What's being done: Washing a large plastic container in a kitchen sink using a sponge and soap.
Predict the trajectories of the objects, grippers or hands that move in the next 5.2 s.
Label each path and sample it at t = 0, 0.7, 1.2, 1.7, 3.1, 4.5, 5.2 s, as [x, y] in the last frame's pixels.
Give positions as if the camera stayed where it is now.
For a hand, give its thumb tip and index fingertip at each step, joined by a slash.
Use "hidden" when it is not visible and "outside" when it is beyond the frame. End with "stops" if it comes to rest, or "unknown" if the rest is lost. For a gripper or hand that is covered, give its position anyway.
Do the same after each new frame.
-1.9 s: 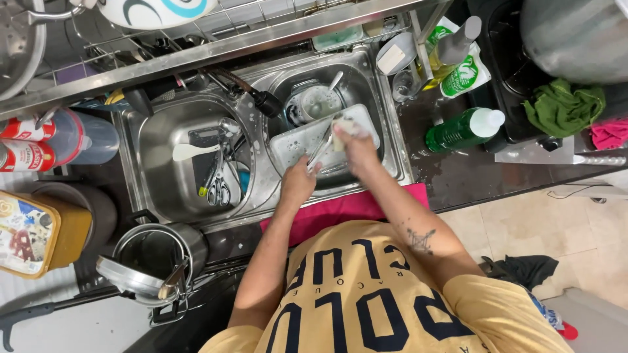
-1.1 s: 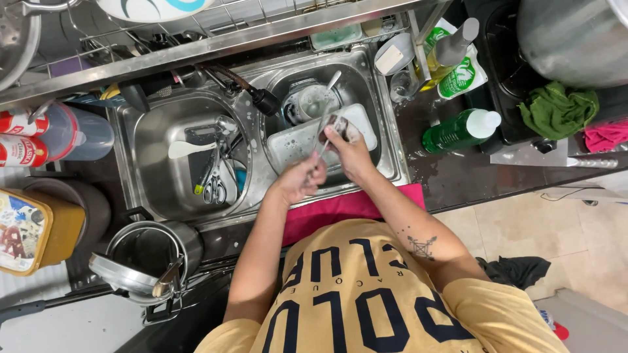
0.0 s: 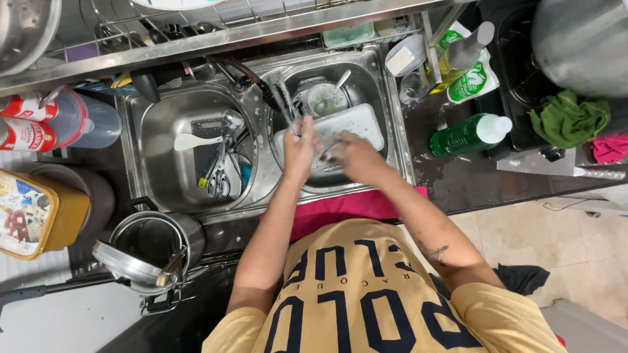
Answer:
yellow and brown sponge: [334, 152] [334, 139] [357, 123] [344, 135] [351, 149] [348, 125] [375, 117]
metal tongs: [296, 116] [308, 117] [314, 120] [321, 131] [308, 128] [334, 131] [353, 138]
left hand: [307, 117]/[314, 131] [299, 109]/[325, 125] [310, 109]/[343, 111] [320, 109]/[344, 111] [303, 112]/[315, 128] [321, 127]/[325, 134] [340, 156]/[335, 166]
right hand: [338, 161]/[334, 154] [327, 136]/[324, 134] [339, 125]/[348, 116] [332, 139]/[332, 128] [349, 156]/[340, 151] [363, 113]/[355, 117] [408, 95]/[381, 118]

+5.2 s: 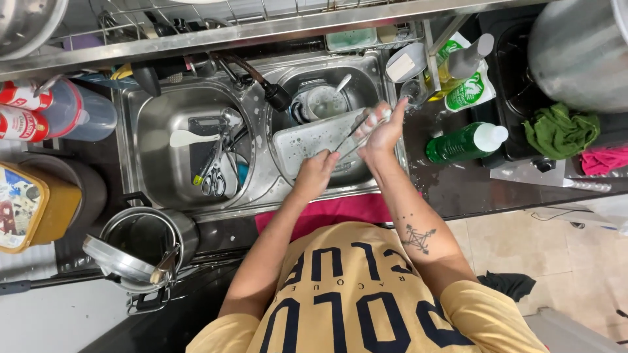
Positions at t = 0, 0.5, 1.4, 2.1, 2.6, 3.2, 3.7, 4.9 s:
yellow and brown sponge: [377, 119] [354, 134] [371, 135] [375, 143] [388, 139] [365, 24] [355, 24] [332, 145]
metal tongs: [351, 140] [343, 137] [221, 149] stops
second metal tongs: hidden hidden hidden hidden hidden [290, 140] [293, 129] [324, 136]
left hand: [340, 156]/[334, 166] [334, 158]/[334, 145] [260, 172]/[255, 176] [321, 158]/[317, 149] [328, 159]/[323, 154] [308, 137]/[301, 139] [299, 130]/[305, 130] [322, 162]/[316, 161]
right hand: [410, 99]/[382, 119] [381, 105]/[356, 108] [395, 113]/[374, 126] [389, 122]/[378, 130] [401, 120]/[392, 128] [357, 22]/[360, 7] [348, 30]/[349, 30] [325, 133]/[327, 136]

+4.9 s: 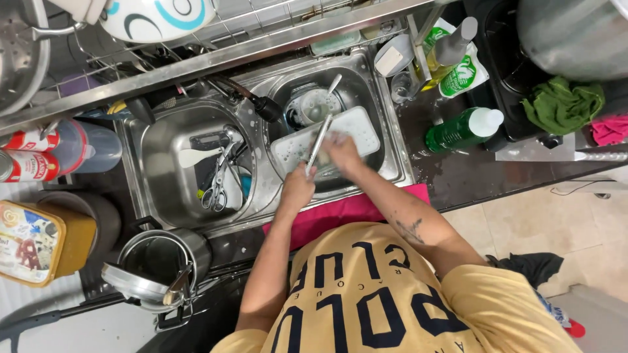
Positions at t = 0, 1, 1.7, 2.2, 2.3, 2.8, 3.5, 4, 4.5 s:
yellow and brown sponge: [328, 151] [316, 170] [328, 159] [316, 167] [315, 171] [332, 132] [330, 159] [367, 117] [335, 150]
second metal tongs: [318, 144] [314, 140] [313, 138] [311, 134] [317, 135] [313, 156] [331, 144] [330, 153] [332, 150]
left hand: [318, 170]/[313, 169] [309, 179]/[307, 161] [318, 173]/[314, 161] [319, 167]/[312, 161] [317, 165]/[312, 163] [307, 179]/[303, 177] [330, 179]/[326, 188] [327, 182]/[321, 185] [332, 161]/[329, 167]
right hand: [319, 140]/[322, 143] [310, 155]/[306, 153] [344, 140]/[323, 142] [309, 166]/[309, 157] [306, 163]/[310, 156] [330, 114]/[337, 106] [345, 129]/[328, 144] [391, 96]/[364, 106] [346, 128]/[341, 131]

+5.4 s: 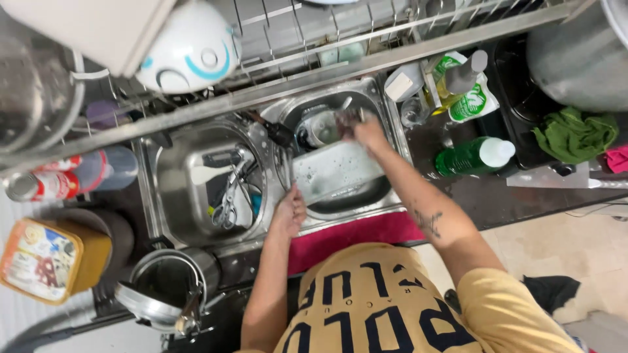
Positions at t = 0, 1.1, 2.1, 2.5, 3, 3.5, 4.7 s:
yellow and brown sponge: [347, 122] [347, 155] [343, 173] [348, 157] [351, 157] [338, 176] [330, 186]
second metal tongs: [286, 169] [338, 159] [319, 132] [304, 141] [327, 151] [310, 152] [306, 179]
left hand: [295, 185]/[300, 197] [342, 183]/[333, 194] [326, 155]/[325, 159] [317, 157]/[323, 166] [329, 164]/[341, 170] [322, 158]/[329, 161] [283, 157]/[295, 167]
right hand: [347, 118]/[345, 118] [347, 146]/[347, 149] [323, 180]/[327, 171] [358, 148]/[352, 156] [332, 154]/[337, 146] [328, 178]/[324, 168] [335, 194]/[333, 193]

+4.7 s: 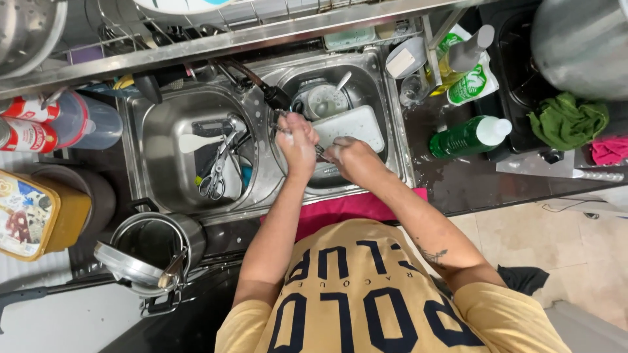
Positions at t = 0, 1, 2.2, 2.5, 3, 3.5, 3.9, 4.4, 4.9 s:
yellow and brown sponge: [329, 152] [324, 138] [360, 131] [371, 114] [348, 128] [348, 151] [340, 144] [349, 25] [348, 26]
second metal tongs: [306, 139] [305, 130] [347, 129] [348, 142] [329, 130] [335, 158] [310, 168] [218, 167] [223, 166]
left hand: [284, 114]/[295, 127] [298, 110]/[304, 111] [343, 153]/[338, 154] [330, 165]/[331, 174] [326, 168]/[319, 142] [324, 187]/[321, 183] [296, 195]/[289, 186] [225, 184]/[220, 191] [245, 175]/[223, 169]
right hand: [333, 160]/[331, 159] [325, 140]/[328, 137] [393, 104]/[364, 119] [406, 93]/[374, 114] [379, 104]/[351, 119] [365, 127]/[351, 136] [356, 119]/[342, 130] [340, 33]/[345, 28] [314, 127]/[307, 117]

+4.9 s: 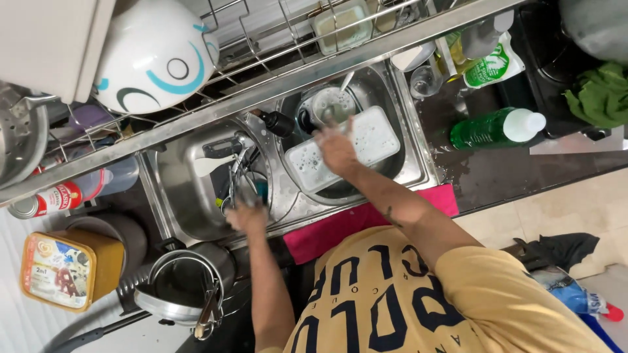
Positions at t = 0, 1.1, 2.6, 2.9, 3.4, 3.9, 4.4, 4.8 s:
metal spoon: hidden hidden hidden hidden [327, 144] [306, 140] [297, 143] [301, 151]
left hand: [261, 201]/[238, 197] [306, 181]/[296, 174] [381, 162]/[368, 157] [356, 159]/[353, 158] [324, 158]/[323, 156] [304, 155]/[308, 154] [294, 163]/[300, 149] [303, 161]/[308, 154]
right hand: [322, 143]/[313, 133] [371, 120]/[375, 107] [387, 145]/[397, 128] [388, 140]/[394, 126] [352, 136]/[362, 116] [329, 108]/[329, 103] [319, 29]/[335, 23] [335, 20]/[338, 19]

